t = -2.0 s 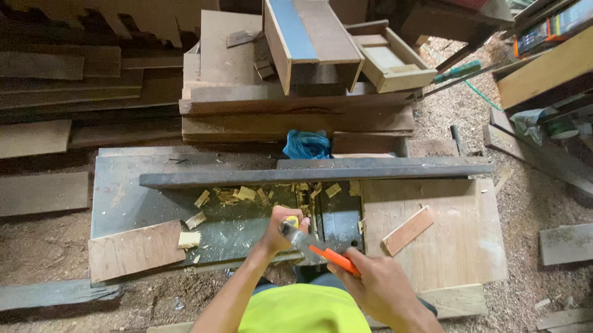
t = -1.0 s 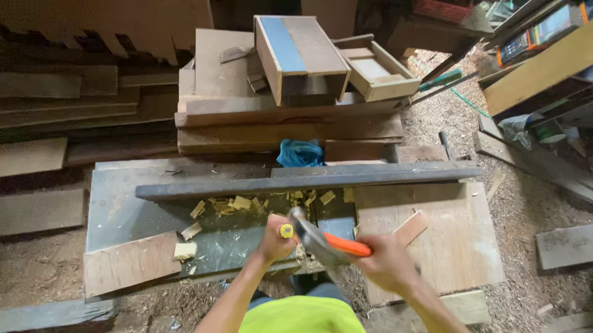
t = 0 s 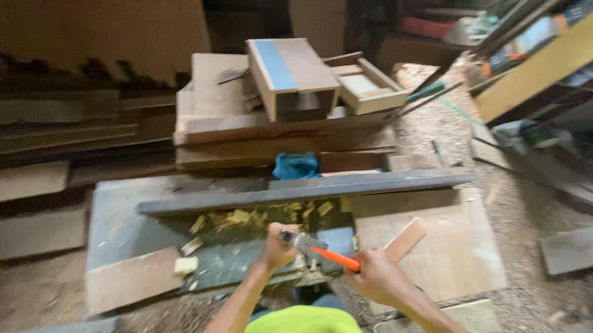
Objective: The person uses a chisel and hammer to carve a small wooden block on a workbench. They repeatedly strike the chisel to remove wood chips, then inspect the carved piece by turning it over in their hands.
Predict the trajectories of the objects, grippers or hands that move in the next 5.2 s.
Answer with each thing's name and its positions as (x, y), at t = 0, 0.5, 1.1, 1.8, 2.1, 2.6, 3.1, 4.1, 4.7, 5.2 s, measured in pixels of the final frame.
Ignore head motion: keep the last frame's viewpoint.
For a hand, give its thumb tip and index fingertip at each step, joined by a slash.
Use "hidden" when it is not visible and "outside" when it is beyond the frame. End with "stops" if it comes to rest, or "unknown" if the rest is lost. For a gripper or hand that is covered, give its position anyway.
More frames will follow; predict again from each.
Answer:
claw hammer with orange and black handle: (332, 256) (325, 264) (328, 266) (391, 283) (333, 263) (395, 267) (340, 276) (389, 256) (369, 253) (337, 272)
right hand: (348, 270)/(352, 271) (333, 274)/(342, 279) (347, 277)/(349, 275) (368, 278)/(378, 285) (345, 289)/(354, 304) (368, 268)/(366, 269) (344, 286)/(352, 291) (375, 267)/(378, 270) (365, 271)/(366, 269) (347, 283)/(356, 291)

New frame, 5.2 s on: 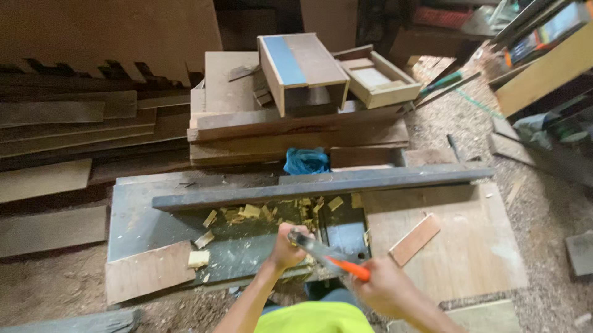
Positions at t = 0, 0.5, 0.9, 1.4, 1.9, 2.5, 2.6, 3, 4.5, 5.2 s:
claw hammer with orange and black handle: (341, 264) (423, 262) (364, 256) (353, 261) (451, 276) (343, 227) (340, 227) (338, 227) (327, 245) (327, 245)
chisel with yellow handle: (294, 239) (292, 241) (291, 241) (294, 239) (294, 239) (286, 237) (270, 233) (241, 234) (248, 272) (248, 272)
small pale wooden block with saw cuts: hidden hidden hidden hidden hidden (294, 250) (294, 250) (294, 250) (243, 212) (259, 173)
left hand: (307, 241)/(304, 245) (309, 237)/(297, 245) (307, 238)/(294, 247) (312, 239)/(304, 247) (310, 237)/(297, 247) (303, 232)/(294, 244) (290, 226)/(287, 240) (258, 221)/(257, 237) (213, 214)/(226, 202) (242, 172)/(253, 177)
right hand: (351, 274)/(360, 282) (364, 252)/(376, 272) (366, 271)/(365, 266) (356, 272)/(356, 273) (375, 267)/(387, 281) (346, 250)/(357, 258) (344, 248)/(351, 250) (343, 244)/(352, 239) (238, 238)/(247, 199) (270, 148)/(265, 152)

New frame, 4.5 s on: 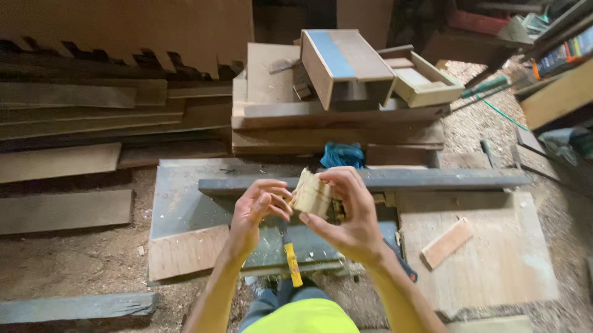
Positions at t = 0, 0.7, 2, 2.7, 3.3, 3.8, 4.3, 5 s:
small pale wooden block with saw cuts: (312, 194) (343, 155) (353, 170) (349, 188) (353, 196) (353, 197) (352, 200) (360, 207)
left hand: (274, 196)/(284, 187) (332, 151)/(334, 159) (358, 183)/(334, 137) (345, 196)/(332, 159) (362, 202)/(349, 169) (362, 210)/(358, 188) (365, 219)/(354, 200) (363, 217)/(364, 203)
right hand: (307, 218)/(319, 181) (357, 131)/(345, 136) (363, 191)/(359, 152) (361, 211)/(342, 173) (364, 222)/(340, 172) (363, 226)/(339, 175) (368, 232)/(343, 181) (374, 241)/(351, 187)

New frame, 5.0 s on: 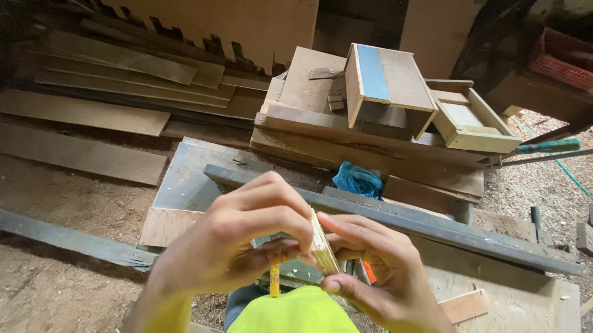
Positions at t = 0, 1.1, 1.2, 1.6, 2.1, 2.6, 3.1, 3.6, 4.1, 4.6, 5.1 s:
chisel with yellow handle: (274, 272) (274, 272) (274, 272) (274, 272) (274, 272) (274, 272) (283, 267) (276, 260) (276, 231) (261, 223) (303, 275)
small pale wooden block with saw cuts: (322, 244) (339, 250) (345, 258) (348, 267) (351, 265) (314, 239) (316, 259) (305, 252) (309, 233) (307, 228) (324, 232)
left hand: (309, 258)/(308, 244) (335, 266)/(328, 249) (333, 268)/(326, 250) (335, 255)/(333, 228) (350, 264)/(345, 250) (306, 215)/(307, 212) (283, 264)/(287, 249) (277, 289)/(287, 278) (281, 227)/(285, 216) (264, 225)/(270, 219) (325, 275)/(312, 277)
right hand: (323, 287)/(321, 219) (343, 290)/(338, 226) (356, 289)/(334, 230) (385, 279)/(323, 250) (366, 288)/(334, 242) (322, 255)/(314, 235) (364, 273)/(373, 262) (304, 273)/(315, 247) (319, 249)/(320, 230) (319, 228)/(312, 239) (322, 255)/(328, 243)

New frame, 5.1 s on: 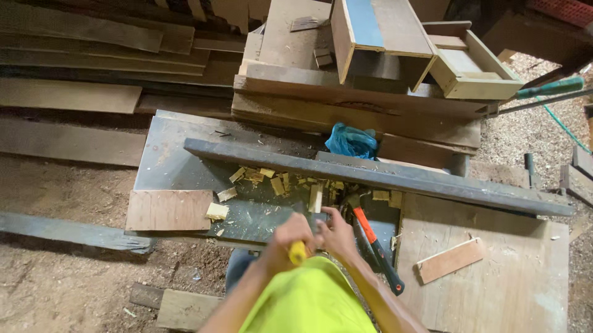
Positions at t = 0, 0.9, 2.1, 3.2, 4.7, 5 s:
chisel with yellow handle: (297, 246) (262, 208) (334, 223) (334, 217) (322, 216) (324, 208)
small pale wooden block with saw cuts: (316, 198) (309, 194) (302, 192) (309, 191) stops
left hand: (321, 241)/(308, 245) (253, 209)/(254, 216) (345, 278)/(352, 276) (336, 277)/(338, 272) (330, 234)/(314, 233) (330, 227)/(315, 225)
right hand: (316, 221)/(321, 208) (307, 209)/(323, 199) (309, 208)/(317, 195) (305, 208)/(323, 202) (313, 211)/(324, 195) (313, 210)/(323, 193)

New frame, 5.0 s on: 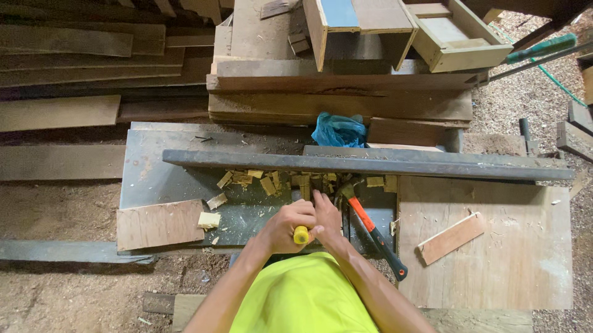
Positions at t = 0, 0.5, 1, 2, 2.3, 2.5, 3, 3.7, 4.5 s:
claw hammer with orange and black handle: (363, 216) (363, 216) (363, 216) (363, 216) (363, 216) (357, 221) (351, 276) (326, 327) (322, 321)
chisel with yellow handle: (302, 228) (301, 244) (298, 239) (300, 236) (295, 231) (299, 237) (297, 233) (294, 238) (297, 241)
left hand: (321, 231)/(305, 232) (317, 247)/(308, 250) (313, 246)/(300, 245) (318, 239)/(303, 239) (314, 231)/(303, 235) (316, 240)/(303, 242) (315, 242)/(301, 245) (305, 255)/(299, 251) (310, 253)/(301, 254)
right hand: (306, 208)/(315, 189) (306, 206)/(315, 192) (307, 211)/(313, 194) (308, 208)/(313, 192) (316, 213)/(323, 197) (344, 222)/(352, 206) (336, 266)/(338, 273) (310, 302)/(314, 306) (311, 299)/(316, 306)

